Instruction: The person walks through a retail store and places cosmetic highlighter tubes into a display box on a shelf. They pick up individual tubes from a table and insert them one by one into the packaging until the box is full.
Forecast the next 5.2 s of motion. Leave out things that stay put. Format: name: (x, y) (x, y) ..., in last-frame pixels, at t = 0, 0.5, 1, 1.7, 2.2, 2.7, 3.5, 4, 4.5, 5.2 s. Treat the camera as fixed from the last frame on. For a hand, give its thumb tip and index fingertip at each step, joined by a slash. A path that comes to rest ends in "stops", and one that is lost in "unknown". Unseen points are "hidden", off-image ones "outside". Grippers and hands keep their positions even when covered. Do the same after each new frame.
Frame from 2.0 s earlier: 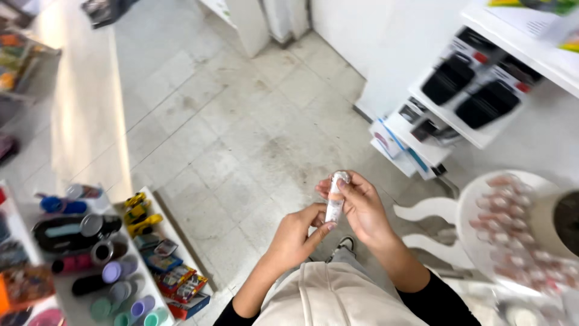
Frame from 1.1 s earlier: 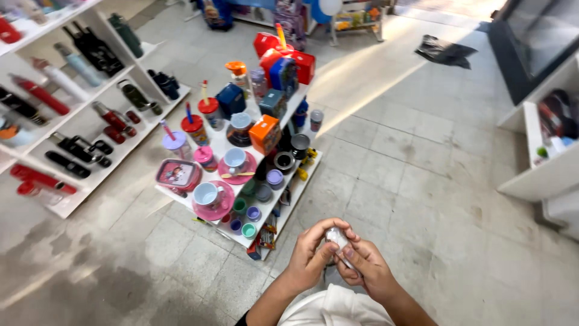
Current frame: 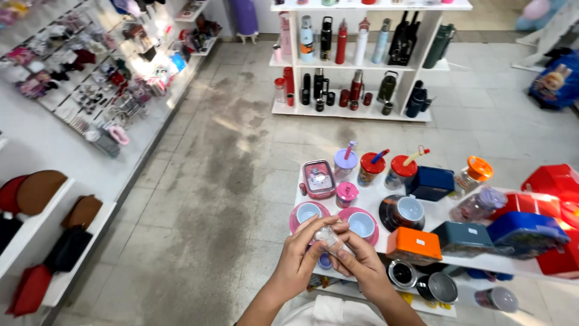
clear highlighter tube with peach band: (332, 243) (347, 263) (366, 271) outside outside outside outside outside (124, 302) (161, 139)
left hand: (326, 241)/(334, 218) (335, 257)/(366, 271) (357, 270)/(374, 256) outside outside outside outside outside (102, 300)/(111, 274) (152, 135)/(150, 122)
right hand: (341, 250)/(331, 239) (356, 267)/(341, 282) (368, 283)/(357, 279) outside outside outside outside outside (136, 310)/(131, 312) (175, 147)/(170, 150)

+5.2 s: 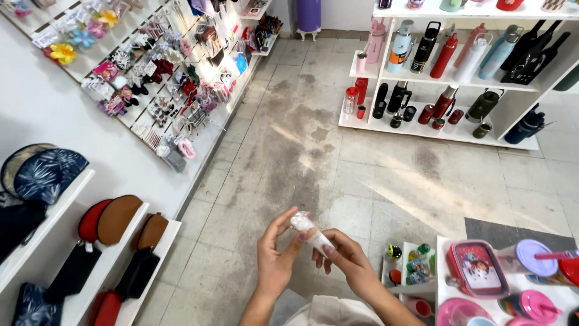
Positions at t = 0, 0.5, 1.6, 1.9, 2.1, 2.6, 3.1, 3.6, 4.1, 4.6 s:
clear highlighter tube with peach band: (310, 233) (297, 118) (333, 3) outside outside outside outside outside outside outside
left hand: (306, 233)/(297, 209) (297, 119)/(298, 112) (330, 23)/(332, 19) outside outside outside outside outside outside outside
right hand: (327, 246)/(314, 243) (303, 131)/(303, 125) outside outside outside outside outside outside outside outside

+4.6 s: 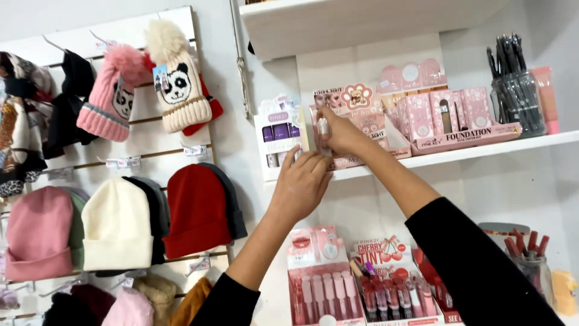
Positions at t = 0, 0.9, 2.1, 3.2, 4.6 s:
clear highlighter tube with peach band: (323, 129) (321, 132) (327, 131) (329, 137) (330, 186)
pink highlighter display box: (359, 131) (359, 131) (359, 131) (359, 131) (400, 159)
left hand: (329, 175)/(329, 159) (325, 174)/(328, 155) (326, 172)/(328, 161) (326, 178)/(332, 166) (350, 224)/(348, 224)
right hand: (322, 139)/(317, 114) (322, 141)/(312, 123) (326, 142)/(317, 122) (332, 157)/(336, 123) (420, 249)/(415, 228)

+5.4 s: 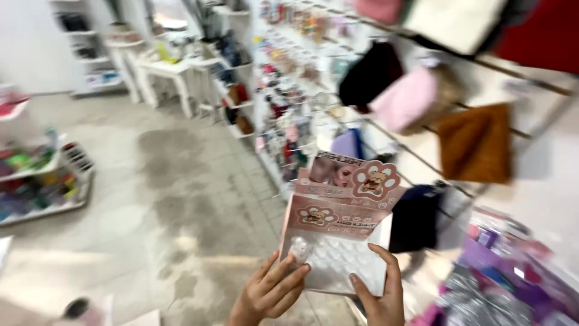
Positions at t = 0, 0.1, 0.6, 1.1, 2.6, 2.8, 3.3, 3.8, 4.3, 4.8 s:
clear highlighter tube with peach band: (298, 252) (265, 246) (184, 197) (167, 133) (88, 57) (72, 62) (50, 38) (63, 29) (62, 27) (65, 19)
pink highlighter display box: (339, 231) (297, 223) (209, 165) (183, 102) (93, 38) (79, 45) (58, 23) (71, 16) (69, 16) (76, 11)
left hand: (299, 279)/(298, 280) (264, 273)/(260, 276) (189, 217)/(191, 213) (149, 115)/(158, 119) (82, 49)/(85, 53) (67, 55)/(73, 60) (46, 31)/(54, 37) (58, 22)/(65, 28) (57, 20)/(64, 28) (62, 13)/(69, 20)
right hand: (351, 278)/(369, 247) (317, 264)/(329, 234) (238, 195)/(241, 176) (211, 123)/(210, 111) (116, 30)/(114, 28) (101, 28)/(99, 26) (80, 12)/(79, 11) (97, 11)/(97, 10) (107, 30)/(107, 28) (109, 38)/(111, 36)

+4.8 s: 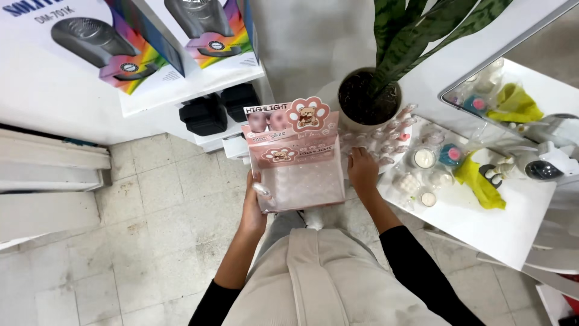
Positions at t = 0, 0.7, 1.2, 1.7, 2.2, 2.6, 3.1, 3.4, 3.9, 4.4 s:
clear highlighter tube with peach band: (263, 193) (311, 195) (325, 219) (316, 223) (313, 222) (305, 209) (251, 199) (250, 200) (253, 198) (273, 195)
pink highlighter display box: (295, 161) (350, 168) (360, 182) (359, 188) (360, 192) (348, 179) (278, 166) (276, 168) (280, 167) (305, 167)
clear highlighter tube with peach band: hidden (439, 190) (363, 222) (334, 217) (314, 211) (306, 196) (251, 188) (249, 190) (253, 187) (272, 184)
left hand: (254, 177)/(261, 165) (309, 173)/(309, 157) (316, 195)/(309, 170) (310, 198)/(307, 170) (308, 200)/(311, 174) (298, 187)/(302, 166) (239, 183)/(247, 174) (234, 181)/(246, 177) (238, 177)/(251, 175) (258, 173)/(266, 163)
right hand: (350, 156)/(353, 148) (453, 196)/(464, 194) (362, 225)/(364, 213) (329, 219)/(333, 206) (312, 214)/(312, 205) (319, 200)/(321, 183) (367, 150)/(367, 143) (367, 155)/(365, 146) (363, 156)/(361, 151) (389, 162)/(393, 154)

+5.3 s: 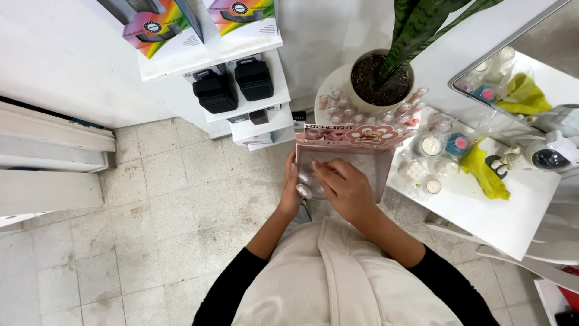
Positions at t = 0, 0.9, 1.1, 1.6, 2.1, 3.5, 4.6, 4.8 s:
clear highlighter tube with peach band: (305, 191) (276, 177) (263, 174) (264, 167) (266, 159) (294, 179) (259, 164) (260, 163)
pink highlighter display box: (345, 158) (307, 150) (288, 144) (291, 141) (293, 132) (332, 146) (287, 137) (288, 136)
clear highlighter tube with peach band: (305, 179) (276, 166) (261, 163) (264, 157) (265, 148) (294, 167) (259, 154) (260, 153)
clear highlighter tube with peach band: (309, 168) (275, 155) (260, 153) (263, 148) (264, 139) (293, 156) (258, 144) (259, 142)
clear highlighter tube with peach band: hidden hidden hidden hidden hidden (292, 143) (257, 135) (259, 133)
left hand: (293, 163)/(300, 146) (264, 156)/(277, 153) (248, 154)/(261, 153) (252, 147)/(259, 145) (253, 138)/(262, 131) (282, 155)/(288, 144) (247, 143)/(260, 137) (250, 141)/(263, 134)
right hand: (318, 175)/(315, 163) (373, 127)/(367, 117) (383, 113)/(378, 103) (340, 90)/(335, 83) (342, 97)/(340, 96) (296, 151)/(292, 139) (356, 137)/(358, 129) (347, 145)/(349, 135)

